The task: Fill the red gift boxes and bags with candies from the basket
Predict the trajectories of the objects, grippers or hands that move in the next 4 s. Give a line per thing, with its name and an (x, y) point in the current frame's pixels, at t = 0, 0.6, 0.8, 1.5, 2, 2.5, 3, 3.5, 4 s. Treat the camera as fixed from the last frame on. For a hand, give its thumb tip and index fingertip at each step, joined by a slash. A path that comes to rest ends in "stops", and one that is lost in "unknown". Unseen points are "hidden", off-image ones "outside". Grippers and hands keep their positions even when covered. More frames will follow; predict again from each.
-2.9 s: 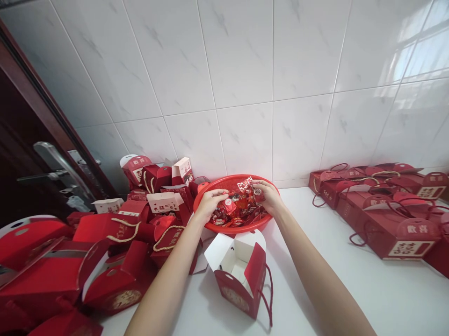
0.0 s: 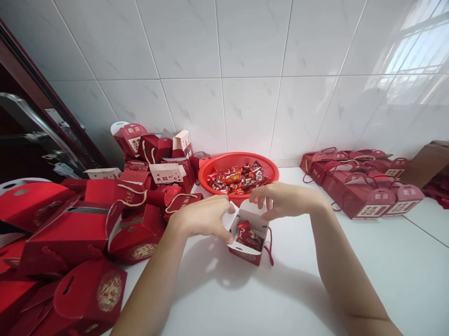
red gift box with red cord handles: (248, 239) (247, 240) (247, 240) (245, 238) (247, 237) (258, 231) (263, 228) (263, 228) (280, 228)
left hand: (234, 243)/(235, 215) (243, 243)/(257, 213) (254, 244)/(262, 217) (243, 233)/(241, 222) (244, 232)/(241, 222) (258, 226)/(251, 217) (265, 221)/(256, 215) (262, 206)/(261, 197) (288, 209)/(289, 189)
right hand: (263, 220)/(252, 209) (256, 226)/(249, 200) (257, 226)/(252, 208) (261, 221)/(258, 216) (271, 234)/(262, 216) (277, 217)/(271, 203) (274, 223)/(271, 208) (272, 224)/(270, 211) (280, 204)/(279, 187)

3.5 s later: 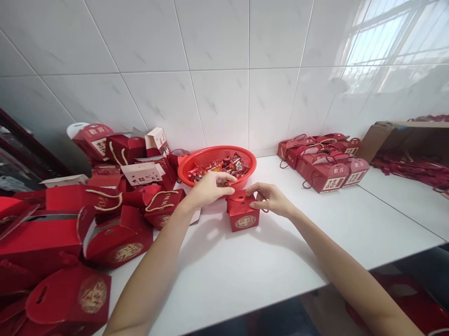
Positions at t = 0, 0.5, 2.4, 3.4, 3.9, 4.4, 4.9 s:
red gift box with red cord handles: (243, 211) (254, 206) (355, 189) stops
red gift box with tan rope handles: (165, 208) (165, 208) (165, 208) (186, 213) (212, 217) (233, 226) (235, 220)
left hand: (237, 190)/(238, 183) (256, 188)/(259, 171) (264, 251)/(273, 250) (184, 214)/(190, 218) (198, 213)/(199, 217) (220, 220)/(216, 229) (226, 222)/(234, 233)
right hand: (249, 205)/(247, 195) (251, 185)/(251, 171) unknown

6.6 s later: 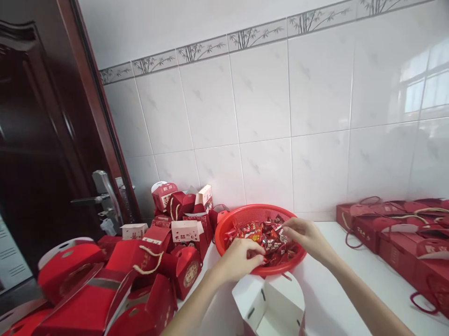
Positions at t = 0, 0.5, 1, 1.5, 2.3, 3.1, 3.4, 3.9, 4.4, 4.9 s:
left hand: (261, 259)/(267, 259) (260, 242)/(258, 231) (262, 252)/(263, 241) (270, 253)/(263, 248) unknown
right hand: (282, 227)/(281, 231) (276, 226)/(276, 226) (274, 229)/(274, 229) (274, 228)/(275, 229) (275, 225)/(275, 226) stops

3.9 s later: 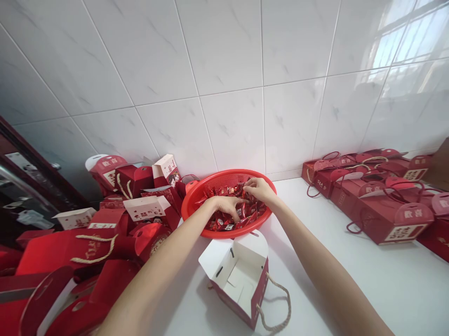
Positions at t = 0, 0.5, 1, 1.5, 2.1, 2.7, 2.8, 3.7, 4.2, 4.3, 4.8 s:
handful of wrapped candies: hidden (243, 208) (242, 205) (242, 205) (237, 189) (239, 188) (239, 188) (243, 187) (243, 186) (244, 186) (249, 185)
left hand: (238, 224)/(250, 210) (239, 225)/(247, 214) (240, 221)/(244, 212) (240, 222)/(243, 212) (238, 195)/(240, 181) (243, 200)/(242, 182) (243, 203)/(243, 184) (238, 187)/(235, 175) (244, 185)/(240, 178) (244, 186)/(241, 179) (238, 195)/(241, 193)
right hand: (245, 189)/(245, 190) (245, 189)/(245, 190) (244, 189)/(244, 188) (244, 189)/(244, 189) (241, 184)/(245, 188) (245, 181)/(250, 181) (246, 181)/(250, 180) (246, 180)/(249, 181) (245, 180)/(249, 180) (245, 181)/(249, 180) (251, 176)/(251, 175)

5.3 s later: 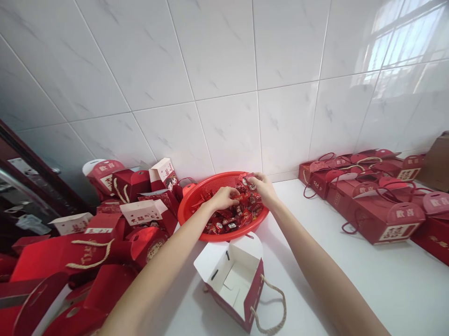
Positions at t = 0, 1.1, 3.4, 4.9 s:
red gift box with tan rope handles: (233, 283) (233, 283) (233, 283) (238, 299)
handful of wrapped candies: (246, 188) (246, 188) (233, 291) (233, 291)
left hand: (239, 202)/(241, 199) (231, 197)/(239, 191) (235, 192)/(229, 199) (216, 254)/(213, 244)
right hand: (248, 178)/(247, 178) (246, 181)/(249, 177) (223, 223)/(221, 224) (255, 272)/(253, 258)

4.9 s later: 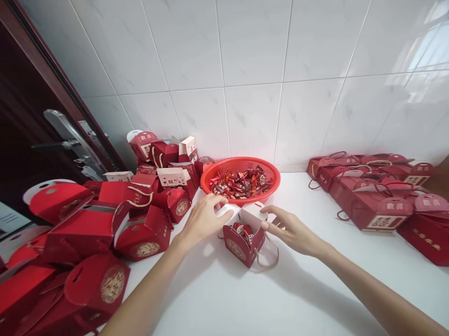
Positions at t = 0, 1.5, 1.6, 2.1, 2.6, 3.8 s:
red gift box with tan rope handles: (244, 239) (250, 249) (249, 247) (252, 247) (263, 237) (320, 250)
left hand: (231, 209)/(228, 204) (244, 240)/(247, 228) (244, 239)/(247, 228) (238, 232)/(239, 221) (242, 203)/(247, 194) (326, 246)/(330, 216)
right hand: (260, 221)/(258, 216) (268, 227)/(263, 223) (273, 224)/(266, 221) (303, 212)/(298, 208) (290, 203)/(285, 194) (330, 207)/(331, 198)

